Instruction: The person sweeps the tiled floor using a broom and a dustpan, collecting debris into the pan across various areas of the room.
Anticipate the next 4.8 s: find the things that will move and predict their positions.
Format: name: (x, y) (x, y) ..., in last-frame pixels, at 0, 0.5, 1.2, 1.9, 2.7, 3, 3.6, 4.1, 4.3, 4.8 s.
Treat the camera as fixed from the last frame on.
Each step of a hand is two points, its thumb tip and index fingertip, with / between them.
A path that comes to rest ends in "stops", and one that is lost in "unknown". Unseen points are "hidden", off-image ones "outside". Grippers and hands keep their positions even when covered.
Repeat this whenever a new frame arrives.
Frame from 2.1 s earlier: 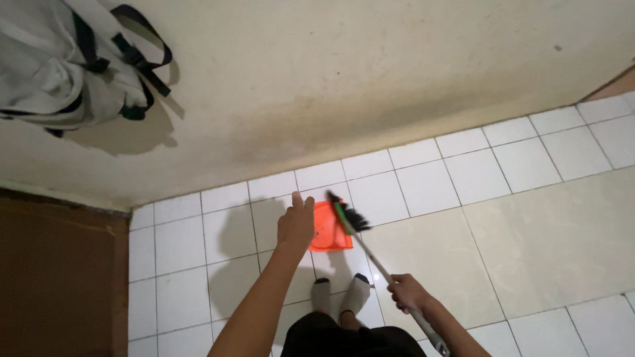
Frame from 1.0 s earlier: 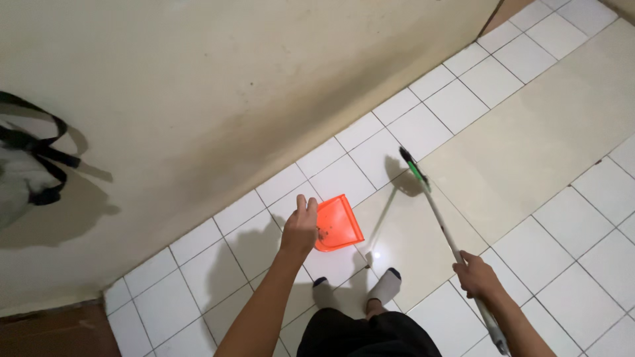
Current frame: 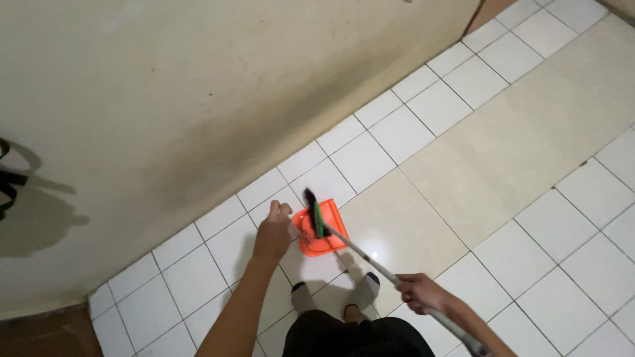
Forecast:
orange long-handled dustpan: (319, 230) (332, 202) (367, 181) (392, 165) (438, 150) (442, 150) (451, 147) (460, 133) (466, 134) (482, 138)
green broom with black bristles and grey handle: (375, 264) (432, 238) (428, 250) (433, 227) (510, 187) (486, 213) (491, 202) (548, 188) (545, 191) (483, 207)
left hand: (282, 226)/(288, 214) (297, 193)/(302, 187) (350, 176)/(356, 158) (373, 155)/(374, 145) (415, 143)/(422, 128) (414, 143)/(422, 126) (415, 128)/(423, 117) (427, 119)/(439, 108) (438, 123)/(445, 114) (462, 136)/(474, 113)
right hand: (398, 289)/(392, 280) (448, 275)/(448, 265) (430, 272)/(429, 274) (452, 261)/(447, 255) (518, 212)/(514, 212) (502, 235)/(498, 224) (521, 240)/(509, 230) (555, 220)/(559, 212) (548, 217)/(553, 210) (497, 227)/(492, 223)

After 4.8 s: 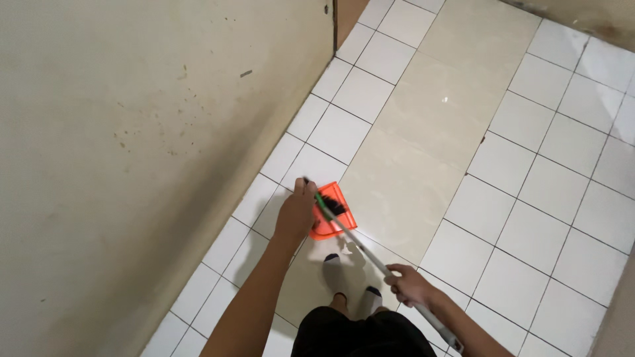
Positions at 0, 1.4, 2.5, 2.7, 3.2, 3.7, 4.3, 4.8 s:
orange long-handled dustpan: (331, 213) (285, 200) (392, 225) (423, 244) (442, 263) (439, 263) (483, 258) (522, 284)
green broom with black bristles and grey handle: (373, 258) (360, 233) (482, 285) (517, 312) (465, 329) (463, 328) (565, 354) outside
left hand: (314, 217)/(313, 192) (263, 205)/(260, 190) (370, 218)/(373, 208) (398, 230)/(403, 224) (425, 252)/(440, 230) (416, 233)/(421, 229) (458, 228)/(465, 222) (507, 258)/(516, 251)
right hand: (389, 279)/(388, 269) (372, 251)/(377, 239) (488, 329)/(493, 316) (517, 353)/(525, 340) outside/(473, 346) outside outside outside

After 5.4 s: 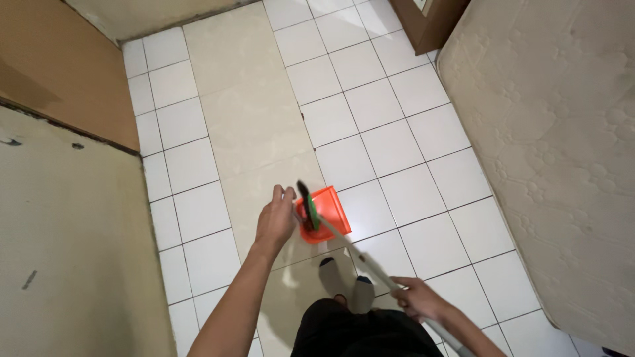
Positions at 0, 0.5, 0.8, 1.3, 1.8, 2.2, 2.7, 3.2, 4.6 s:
orange long-handled dustpan: (323, 215) (323, 211) (323, 217) (318, 221) (303, 224) (292, 238) (300, 260) (263, 222) (311, 171)
green broom with black bristles and grey handle: (368, 260) (426, 229) (425, 231) (360, 263) (377, 253) (392, 224) (373, 263) (333, 241) (373, 208)
left hand: (292, 209)/(292, 197) (299, 204)/(295, 195) (310, 222)/(299, 193) (296, 217)/(297, 200) (265, 226)/(267, 212) (266, 250)/(258, 232) (273, 275)/(267, 257) (222, 229)/(219, 220) (286, 163)/(286, 156)
right hand: (394, 293)/(392, 279) (438, 268)/(443, 253) (429, 256)/(432, 247) (380, 286)/(375, 278) (407, 284)/(402, 272) (415, 255)/(416, 241) (390, 281)/(389, 269) (367, 261)/(361, 252) (387, 226)/(387, 214)

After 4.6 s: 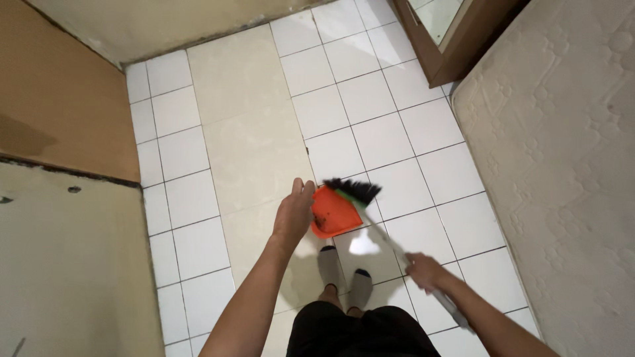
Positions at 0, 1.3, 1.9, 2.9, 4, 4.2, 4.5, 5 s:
orange long-handled dustpan: (334, 212) (304, 171) (297, 170) (368, 206) (412, 194) (424, 184) (452, 174) (461, 164)
green broom with black bristles and grey handle: (394, 247) (403, 176) (346, 219) (452, 286) (468, 272) (498, 284) (520, 299) (460, 261)
left hand: (308, 202)/(309, 194) (274, 173)/(272, 165) (275, 167)/(274, 159) (352, 204)/(361, 185) (386, 170)/(394, 164) (399, 161)/(410, 155) (416, 153)/(439, 146) (455, 142)/(464, 136)
right hand: (409, 269)/(409, 253) (413, 197)/(414, 185) (370, 243)/(367, 233) (448, 307)/(452, 304) (481, 319)/(478, 310) (498, 324)/(501, 317) (501, 326)/(509, 325) (452, 276)/(450, 275)

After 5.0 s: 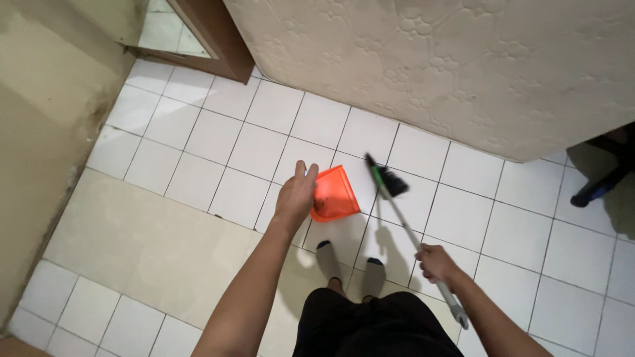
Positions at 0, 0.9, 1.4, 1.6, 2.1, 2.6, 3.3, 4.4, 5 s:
orange long-handled dustpan: (333, 195) (313, 175) (304, 171) (299, 173) (306, 171) (342, 177) (358, 211) (401, 214) (416, 222)
green broom with black bristles and grey handle: (412, 236) (402, 207) (384, 205) (355, 225) (366, 226) (448, 236) (405, 265) (526, 269) (445, 283)
left hand: (311, 185)/(312, 174) (285, 163)/(282, 155) (278, 172)/(278, 154) (274, 167)/(279, 152) (286, 159)/(281, 148) (324, 184)/(324, 160) (340, 214)/(345, 180) (374, 204)/(376, 189) (389, 213)/(393, 194)
right hand: (419, 257)/(418, 252) (422, 245)/(426, 233) (387, 223)/(389, 219) (366, 243)/(369, 231) (390, 263)/(389, 251) (449, 271)/(459, 259) (415, 293)/(417, 283) (523, 307)/(532, 294) (463, 318)/(461, 304)

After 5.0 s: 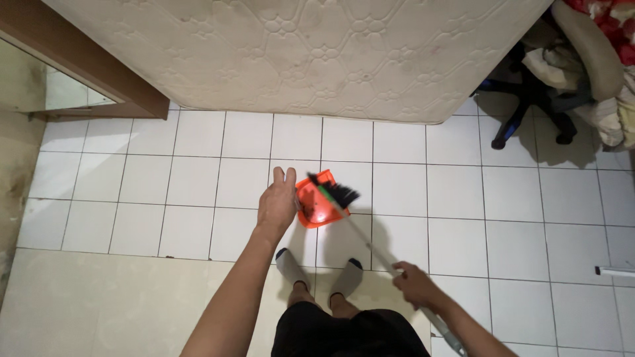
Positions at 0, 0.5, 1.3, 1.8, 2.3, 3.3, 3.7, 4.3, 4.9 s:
orange long-handled dustpan: (319, 201) (318, 199) (352, 179) (361, 173) (353, 164) (416, 162) (426, 168) (437, 146) (445, 121)
green broom with black bristles and grey handle: (377, 253) (378, 251) (451, 234) (388, 241) (412, 232) (459, 237) (454, 234) (536, 218) (490, 223)
left hand: (293, 200)/(290, 180) (280, 191)/(280, 178) (311, 172)/(318, 156) (337, 165)/(346, 145) (325, 155)/(333, 136) (387, 158)/(392, 143) (388, 159)/(393, 148) (397, 133)/(407, 121) (417, 111)/(424, 94)
right hand: (396, 280)/(396, 267) (403, 293)/(402, 280) (452, 264)/(460, 253) (401, 270)/(404, 261) (422, 280)/(428, 269) (467, 261)/(470, 252) (486, 271)/(480, 261) (544, 264)/(549, 253) (488, 249)/(495, 244)

